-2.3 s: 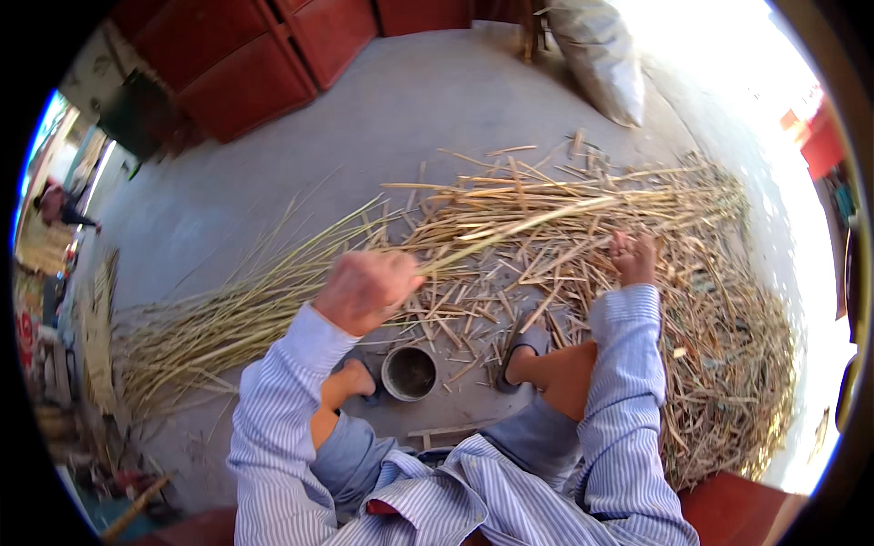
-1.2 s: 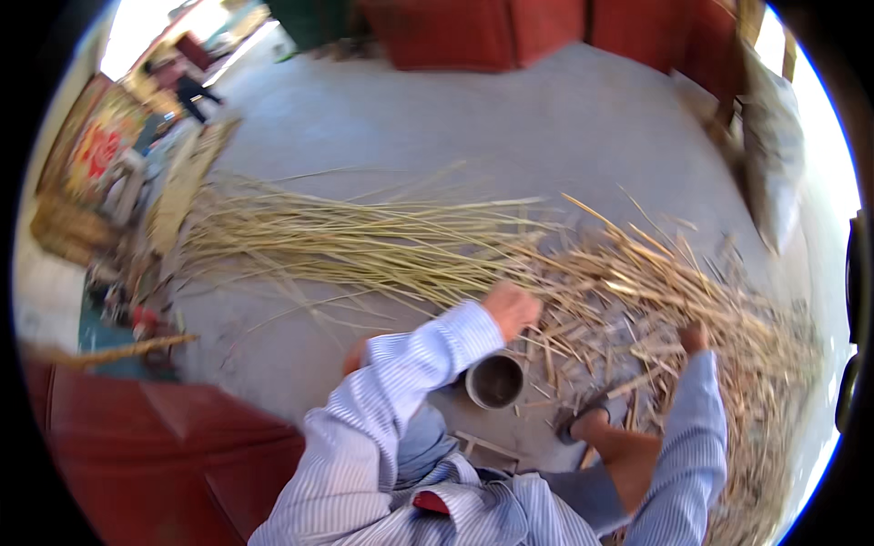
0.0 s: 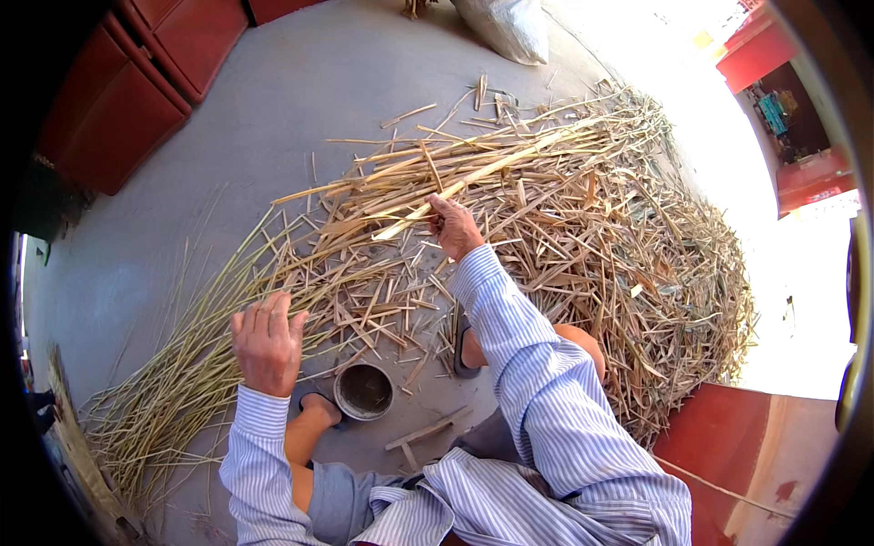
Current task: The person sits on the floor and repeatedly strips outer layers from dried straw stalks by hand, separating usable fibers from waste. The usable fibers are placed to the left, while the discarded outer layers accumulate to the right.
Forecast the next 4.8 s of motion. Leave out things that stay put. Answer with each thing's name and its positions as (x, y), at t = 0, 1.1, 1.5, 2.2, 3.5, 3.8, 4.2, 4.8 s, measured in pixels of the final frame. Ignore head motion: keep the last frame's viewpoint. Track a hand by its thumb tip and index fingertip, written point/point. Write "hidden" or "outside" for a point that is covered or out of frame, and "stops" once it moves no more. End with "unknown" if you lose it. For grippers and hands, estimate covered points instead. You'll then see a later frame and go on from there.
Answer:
long straw stalk: (494, 167) (573, 146) (570, 143) (552, 153) (398, 191) (410, 217) (343, 229) (333, 241)
left hand: (300, 316)/(286, 297) (448, 214)/(428, 197) (439, 191)/(379, 201) (322, 259)/(289, 260) (251, 260)/(213, 298) (393, 252)/(349, 254) (177, 377)/(154, 392) (266, 308)/(236, 300)
right hand: (433, 197)/(432, 204) (505, 136)/(490, 144) (511, 133)/(493, 136) (497, 142)/(481, 151) (493, 141)/(474, 143) (423, 187)/(401, 205) (544, 152)/(526, 155) (482, 153)/(464, 164)

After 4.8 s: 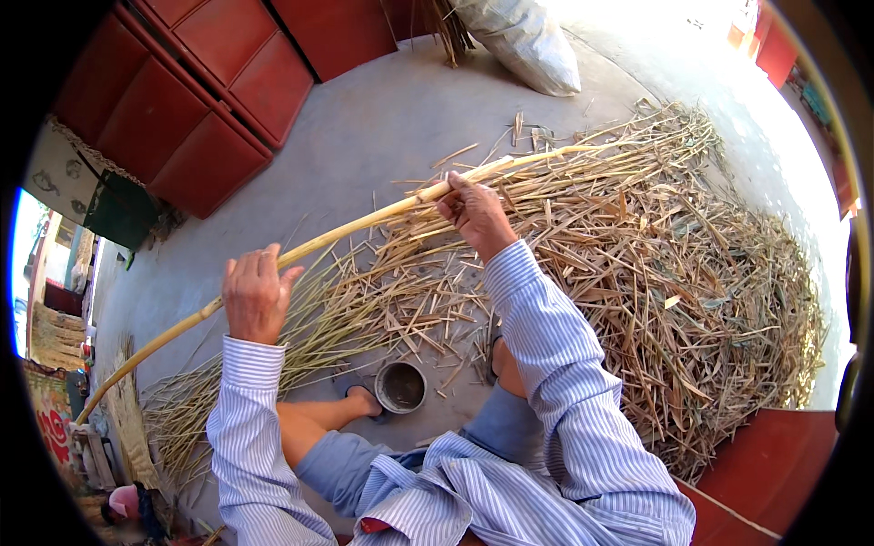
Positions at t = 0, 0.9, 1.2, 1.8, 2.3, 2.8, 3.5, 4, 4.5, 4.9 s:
long straw stalk: (341, 232) (336, 237) (343, 243) (309, 269) (337, 261) (348, 255) (349, 269) (350, 272) (351, 280) (343, 282)
left hand: (297, 265)/(278, 255) (222, 326)/(209, 342) (240, 328)/(220, 334) (307, 279)/(296, 280) (339, 273)/(327, 268) (358, 259)/(340, 260) (343, 286)/(333, 285) (345, 287)/(334, 289) (330, 313)/(316, 313) (298, 332)/(287, 333)
right hand: (455, 172)/(444, 183) (463, 166)/(457, 162) (476, 161)/(468, 166) (434, 177)/(426, 187) (446, 168)/(439, 175) (385, 201)/(385, 203) (419, 193)/(417, 198) (423, 192)/(423, 179) (457, 167)/(453, 177) (449, 186)/(440, 182)

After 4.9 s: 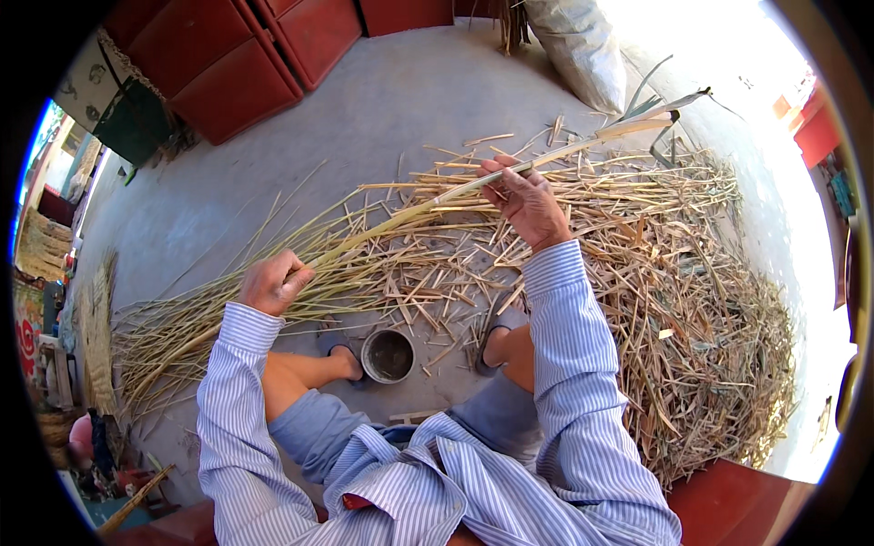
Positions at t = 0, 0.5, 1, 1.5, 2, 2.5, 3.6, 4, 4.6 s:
long straw stalk: (376, 232) (378, 234) (387, 237) (391, 232) (373, 235) (386, 233) (379, 241) (398, 231) (405, 233)
left hand: (310, 275)/(297, 274) (284, 289)/(270, 287) (360, 259)/(348, 257) (367, 256)/(349, 252) (316, 278)/(304, 271) (368, 248)/(355, 246) (373, 260)/(358, 253) (423, 228)/(411, 226) (436, 231)/(424, 214)
right hand: (510, 165)/(500, 159) (543, 157)/(537, 163) (567, 156)/(559, 158) (506, 166)/(501, 166) (525, 161)/(520, 169) (565, 162)/(558, 165) (503, 169)/(496, 168) (498, 167)/(487, 169) (535, 159)/(520, 165)

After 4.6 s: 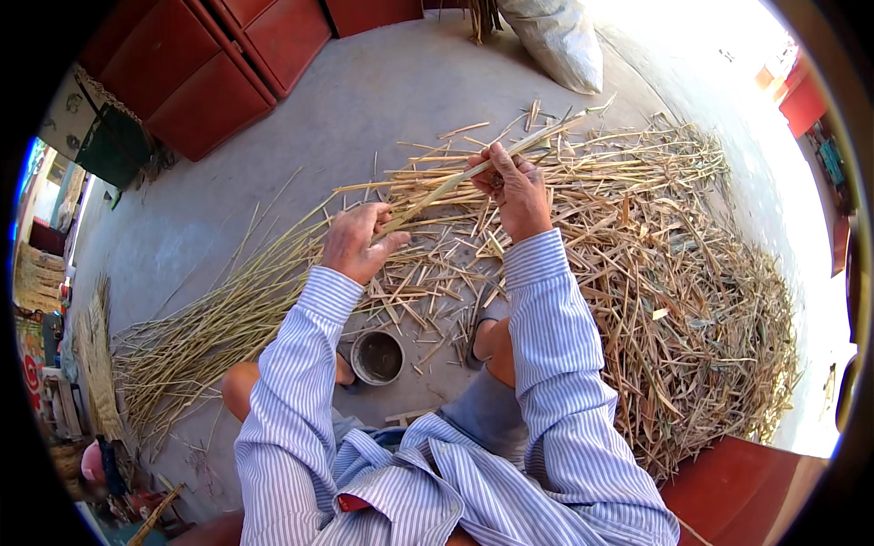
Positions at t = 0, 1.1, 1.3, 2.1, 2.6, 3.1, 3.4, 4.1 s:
long straw stalk: (371, 236) (392, 218) (397, 219) (398, 219) (395, 223) (392, 218) (394, 230) (392, 231)
left hand: (403, 231)/(390, 215) (433, 204)/(428, 208) (433, 209)/(425, 211) (425, 217)/(412, 213) (422, 215)/(411, 214) (406, 223)/(393, 222) (427, 223)/(417, 227) (423, 221)/(408, 220)
right hand: (499, 146)/(485, 155) (518, 142)/(506, 150) (552, 143)/(538, 144) (511, 150)/(501, 156) (508, 149)/(499, 159) (598, 145)/(586, 152) (477, 179)/(469, 177) (547, 147)/(538, 144)

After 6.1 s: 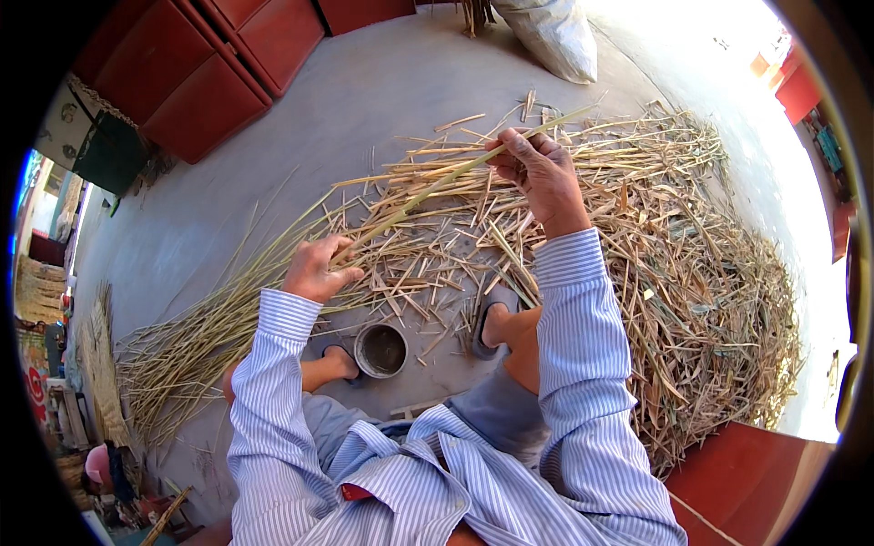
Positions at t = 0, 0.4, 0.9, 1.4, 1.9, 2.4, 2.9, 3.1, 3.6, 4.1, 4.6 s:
long straw stalk: (348, 250) (335, 263) (334, 243) (260, 284) (211, 295) hidden hidden hidden hidden hidden hidden
bunch of dry straw husks: hidden hidden hidden hidden hidden hidden (535, 235) (549, 236) (626, 286) (549, 219) (620, 261)
left hand: (357, 273)/(347, 251) (291, 314)/(282, 310) (297, 292)/(284, 289) (300, 271)/(278, 271) (263, 277)/(255, 275) (285, 292)/(276, 288) (366, 312)/(359, 297) (371, 312)/(368, 295) (372, 316)/(372, 293) (360, 316)/(359, 294) (353, 319)/(355, 290)
right hand: (509, 130)/(498, 140) (563, 125)/(555, 130) (530, 137)/(527, 132) (551, 167)/(556, 166) (598, 206)/(599, 207) (594, 252)/(606, 245) (481, 273)/(471, 249) (529, 263)/(528, 254) (635, 343)/(644, 349) (489, 228)/(493, 212) (628, 311)/(640, 307)

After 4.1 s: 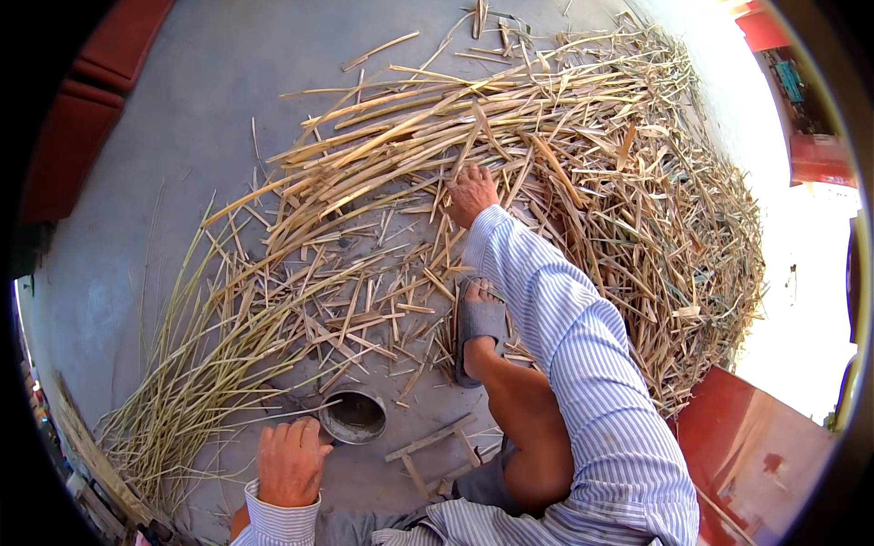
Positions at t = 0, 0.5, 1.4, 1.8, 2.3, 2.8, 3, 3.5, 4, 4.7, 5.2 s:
long straw stalk: hidden hidden (407, 202) (285, 276) (273, 486) (259, 358) (250, 367) (292, 389) (305, 377) (251, 354) (226, 423)
bunch of dry straw husks: (567, 225) (640, 257) (646, 238) hidden hidden hidden hidden hidden hidden hidden hidden
short tan husk strip: hidden hidden hidden hidden hidden (108, 427) (96, 413) hidden hidden hidden hidden
left hand: (330, 454)/(314, 426) (324, 464)/(307, 431) (288, 441)/(260, 415) (218, 421)/(153, 414) (212, 488)/(193, 478) (144, 467)/(151, 451) (109, 451)/(103, 420) (246, 454)/(222, 429) (243, 445)/(215, 439) (202, 461)/(213, 449) (240, 465)/(201, 435)
right hand: (452, 207)/(454, 180) (637, 301)/(646, 292) (500, 173)/(485, 167) (562, 172)/(534, 156) (660, 279)/(643, 262) (539, 229)/(499, 219) (541, 224)/(495, 199) (537, 215)/(476, 186) (497, 226)/(457, 235) (572, 150)/(542, 137) (404, 250)/(376, 234)

